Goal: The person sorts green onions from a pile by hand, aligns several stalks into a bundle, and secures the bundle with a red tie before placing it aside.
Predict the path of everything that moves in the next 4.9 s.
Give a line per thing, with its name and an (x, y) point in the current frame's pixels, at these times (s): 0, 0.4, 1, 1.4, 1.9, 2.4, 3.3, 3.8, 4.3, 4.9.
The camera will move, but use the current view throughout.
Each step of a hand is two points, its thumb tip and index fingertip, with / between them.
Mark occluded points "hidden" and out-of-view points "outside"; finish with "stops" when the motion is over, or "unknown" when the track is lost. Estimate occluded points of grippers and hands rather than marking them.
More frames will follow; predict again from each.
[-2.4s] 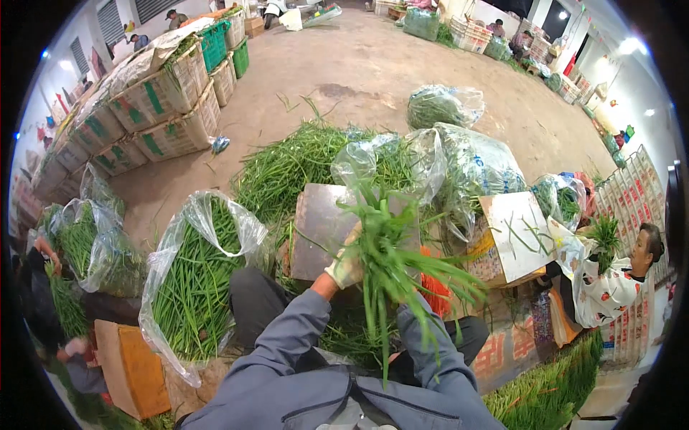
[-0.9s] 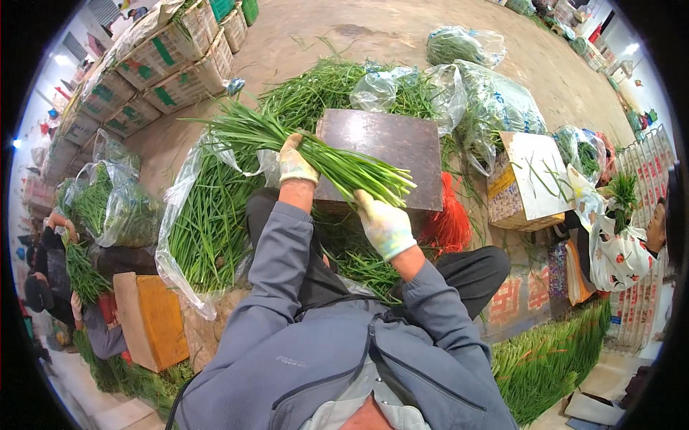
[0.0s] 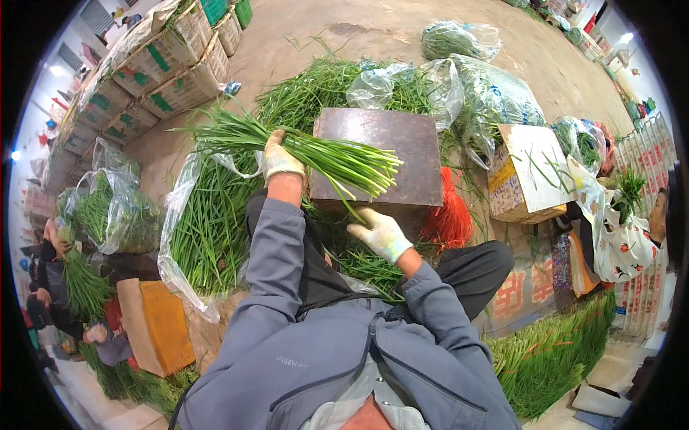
bunch of green onions: (301, 149) (297, 152) (302, 153) (303, 150) (291, 149) (299, 149) (291, 153) (301, 153) (346, 134) (394, 170)
left hand: (276, 130)/(282, 129) (273, 130)/(278, 133) (287, 131)/(289, 133) (282, 128)/(287, 130) (277, 122)/(281, 125) (291, 128)/(292, 124) (273, 128)/(276, 125) (273, 129)/(278, 127) (358, 140)/(362, 139) (377, 206)/(383, 213)
right hand: (354, 230)/(360, 219) (365, 250)/(369, 232) (369, 216)/(371, 224) (360, 225)/(379, 211) (395, 211)/(395, 209) (390, 224)/(393, 222) (397, 208)/(402, 202) (397, 208)/(396, 202) (358, 221)/(385, 177) (387, 203)/(387, 198)

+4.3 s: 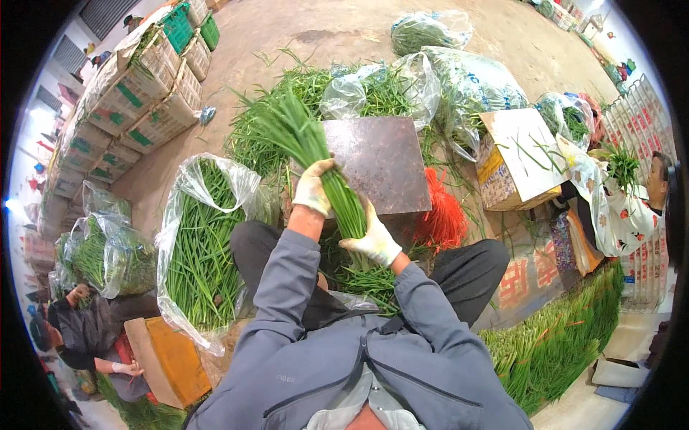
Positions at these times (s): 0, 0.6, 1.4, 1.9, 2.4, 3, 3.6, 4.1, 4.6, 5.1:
bunch of green onions: (312, 156) (372, 176) (353, 173) (348, 176) (348, 174) (362, 168) (368, 170) (357, 167) (339, 163) (359, 153)
red tie: hidden hidden hidden hidden hidden hidden (490, 259) (521, 208) (389, 184) (336, 192)
left hand: (325, 160)/(330, 158) (360, 220)/(368, 225) (359, 222)/(370, 220) (376, 240)/(377, 228) (366, 229)/(370, 223) (340, 226)/(345, 219) (344, 223)/(347, 215) (342, 212)/(352, 204) (340, 209)/(350, 202) (380, 206)/(382, 201)
right hand: (339, 244)/(360, 192) (369, 216)/(369, 210) (377, 216)/(371, 207) (380, 192)/(382, 185) (414, 216)/(413, 207) (453, 236)/(454, 233) (476, 261)/(478, 261) (510, 209)/(509, 209) (369, 193)/(370, 192) (376, 190)/(386, 180)

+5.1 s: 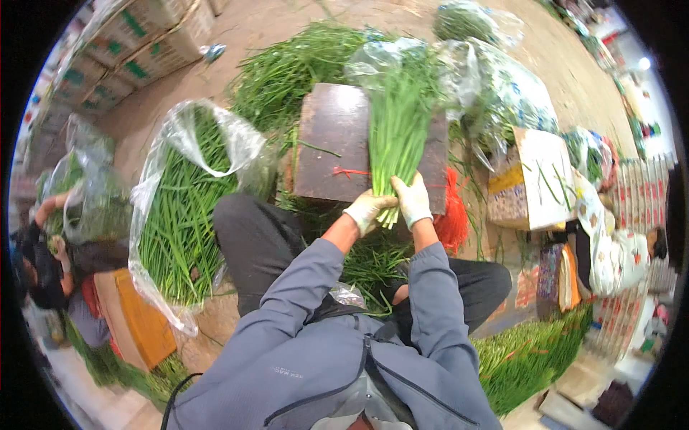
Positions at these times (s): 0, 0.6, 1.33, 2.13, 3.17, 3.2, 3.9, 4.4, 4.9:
bunch of green onions: (396, 140) (383, 150) stops
left hand: (396, 200)/(399, 194) (211, 234)/(172, 223) (167, 266)/(157, 254) (164, 251)/(147, 243) (205, 290)/(163, 259) (206, 290)/(164, 259) (195, 283)/(159, 253) (146, 267)/(129, 247) (184, 277)/(147, 259)
right hand: (395, 180)/(407, 171) (321, 171)/(339, 132) (203, 271)/(207, 258) (201, 169)/(205, 163) (218, 300)/(215, 291) (219, 297)/(219, 289) (226, 297)/(228, 288) (211, 300)/(211, 291) (216, 291)/(207, 282)

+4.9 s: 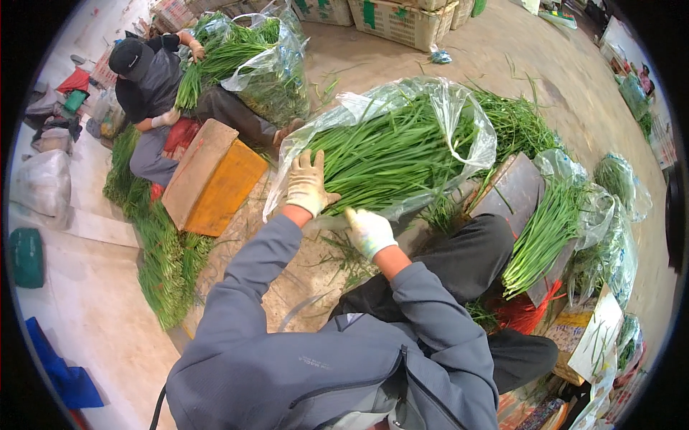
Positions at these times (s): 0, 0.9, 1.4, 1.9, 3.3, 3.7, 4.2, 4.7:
bunch of green onions: (388, 177) (394, 172) (390, 177) (388, 176) (484, 166) (464, 195) (493, 170) (537, 211)
left hand: (334, 195)/(317, 151) (358, 227)/(346, 182) (354, 211)/(352, 196) (356, 211)/(350, 200) (345, 200)/(346, 172) (440, 234)/(473, 228) (505, 234)/(509, 205) (308, 70)/(319, 64)
right hand: (352, 228)/(351, 216) (361, 188)/(357, 193) (364, 197)/(363, 193) (368, 197)/(366, 193) (488, 225)/(466, 198) (474, 300)/(458, 262) (459, 259)/(474, 220) (508, 264)/(516, 239)

